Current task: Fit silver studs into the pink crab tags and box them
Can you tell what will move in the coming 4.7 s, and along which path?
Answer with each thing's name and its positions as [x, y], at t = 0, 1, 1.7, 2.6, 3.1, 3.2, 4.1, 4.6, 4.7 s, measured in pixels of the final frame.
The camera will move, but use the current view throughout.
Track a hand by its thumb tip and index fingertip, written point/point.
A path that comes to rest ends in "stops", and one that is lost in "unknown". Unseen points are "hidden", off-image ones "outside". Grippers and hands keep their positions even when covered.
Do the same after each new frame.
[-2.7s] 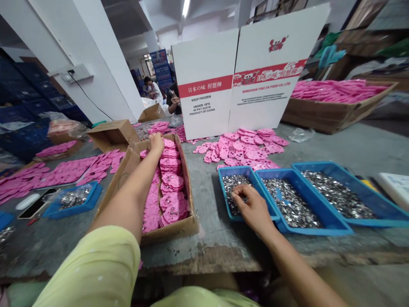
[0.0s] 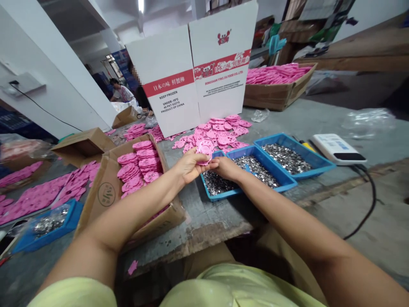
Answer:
pink crab tag: [205, 154] [201, 166] [203, 150] [210, 156] [217, 150] [218, 152] [221, 153] stops
left hand: [210, 159]/[205, 147] [211, 161]/[210, 154] [222, 163]/[213, 153] [226, 161]/[221, 151] [222, 155]/[223, 139] [224, 162]/[222, 140] [233, 171]/[224, 143] stops
right hand: [211, 168]/[211, 172] [214, 157]/[221, 157] [211, 158]/[218, 161] [224, 157]/[229, 163] [228, 157]/[230, 164] stops

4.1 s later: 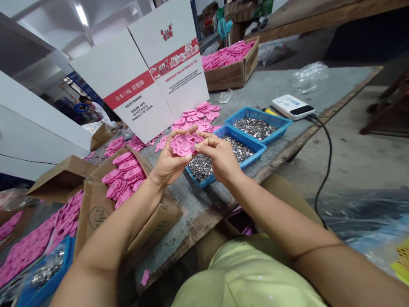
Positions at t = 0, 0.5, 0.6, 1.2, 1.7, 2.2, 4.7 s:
left hand: [197, 157]/[185, 135] [198, 158]/[185, 135] [197, 158]/[185, 135] [196, 158]/[185, 136] [193, 155]/[184, 133] [184, 151]/[183, 130] unknown
right hand: [193, 147]/[198, 150] [193, 146]/[200, 151] [192, 145]/[199, 151] [193, 146]/[199, 151] [189, 146]/[200, 147] [230, 149]/[227, 148] unknown

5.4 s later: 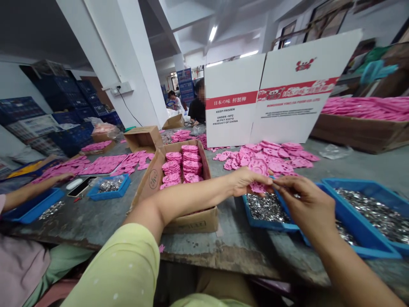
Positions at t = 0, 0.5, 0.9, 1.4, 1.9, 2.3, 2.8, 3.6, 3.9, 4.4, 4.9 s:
pink crab tag: [258, 177] [265, 171] [268, 171] [265, 168] [266, 169] [266, 166] [281, 171] [284, 176] [285, 176] [284, 177] [280, 174]
left hand: [276, 185]/[273, 178] [287, 191]/[275, 176] [300, 193]/[275, 176] [298, 187]/[277, 173] [291, 185]/[274, 172] [290, 183]/[275, 169] [293, 190]/[294, 178] [304, 193]/[295, 180] [307, 194]/[296, 182] [291, 188]/[289, 178] [283, 187]/[282, 173]
right hand: [276, 183]/[273, 186] [280, 184]/[278, 185] [277, 178]/[280, 187] [281, 182]/[275, 183] [273, 179]/[280, 181] [275, 174]/[280, 181] [289, 173]/[292, 178] [285, 181]/[287, 184] [286, 181]/[289, 184] [316, 171]/[314, 171] [376, 213]/[372, 212]

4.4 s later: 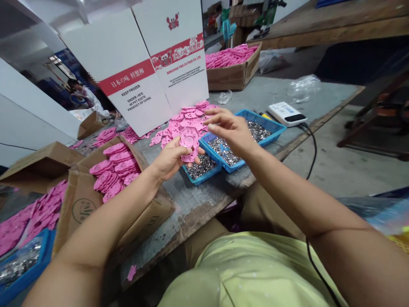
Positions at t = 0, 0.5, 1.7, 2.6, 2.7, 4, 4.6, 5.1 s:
left hand: [196, 151]/[194, 142] [192, 153]/[189, 141] [196, 148]/[189, 142] [186, 146]/[187, 136] [185, 145]/[187, 135] [187, 146]/[184, 137] [187, 147]/[185, 138] [186, 146]/[189, 137]
right hand: [207, 127]/[206, 128] [250, 134]/[249, 134] [188, 147]/[197, 144] [190, 142]/[194, 143] [189, 143]/[193, 144] [189, 143]/[195, 146] [187, 144]/[195, 142] [240, 121]/[240, 117]

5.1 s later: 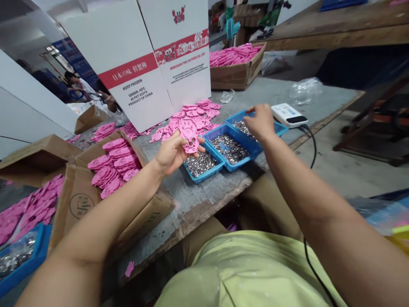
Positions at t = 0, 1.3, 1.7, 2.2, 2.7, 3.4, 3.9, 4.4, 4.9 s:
pink crab tag: [189, 136] [188, 136] [185, 137] [179, 132] [181, 131] [179, 124] stops
left hand: [190, 143]/[193, 133] [190, 144]/[191, 134] [195, 144]/[192, 136] [198, 142]/[184, 132] [199, 140]/[185, 130] [174, 115]/[194, 113] [175, 115]/[194, 120] [179, 116]/[193, 120] [181, 119]/[187, 122]
right hand: [243, 120]/[242, 117] [221, 126]/[218, 126] [202, 131]/[204, 131] [189, 138]/[190, 137] [186, 138]/[196, 140] [187, 130]/[191, 138] [185, 129]/[191, 138] [184, 129]/[189, 137] [196, 130]/[199, 135]

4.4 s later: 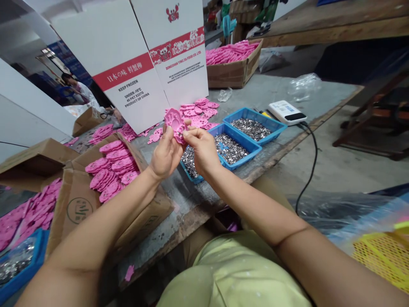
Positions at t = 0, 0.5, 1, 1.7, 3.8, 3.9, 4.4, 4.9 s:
pink crab tag: [176, 125] [174, 127] [153, 118] [119, 159] hidden hidden hidden hidden
pink crab tag: hidden hidden hidden hidden [175, 119] [179, 117] [202, 137] [166, 137]
left hand: [174, 118]/[188, 122] [176, 121]/[182, 123] [158, 126]/[153, 114] [116, 161]/[114, 156] unknown
right hand: [179, 131]/[185, 138] [192, 131]/[196, 136] [190, 160]/[193, 162] [191, 163]/[195, 166] [190, 160]/[191, 162] [191, 155]/[192, 152] [199, 144]/[193, 140] [193, 159]/[187, 158]

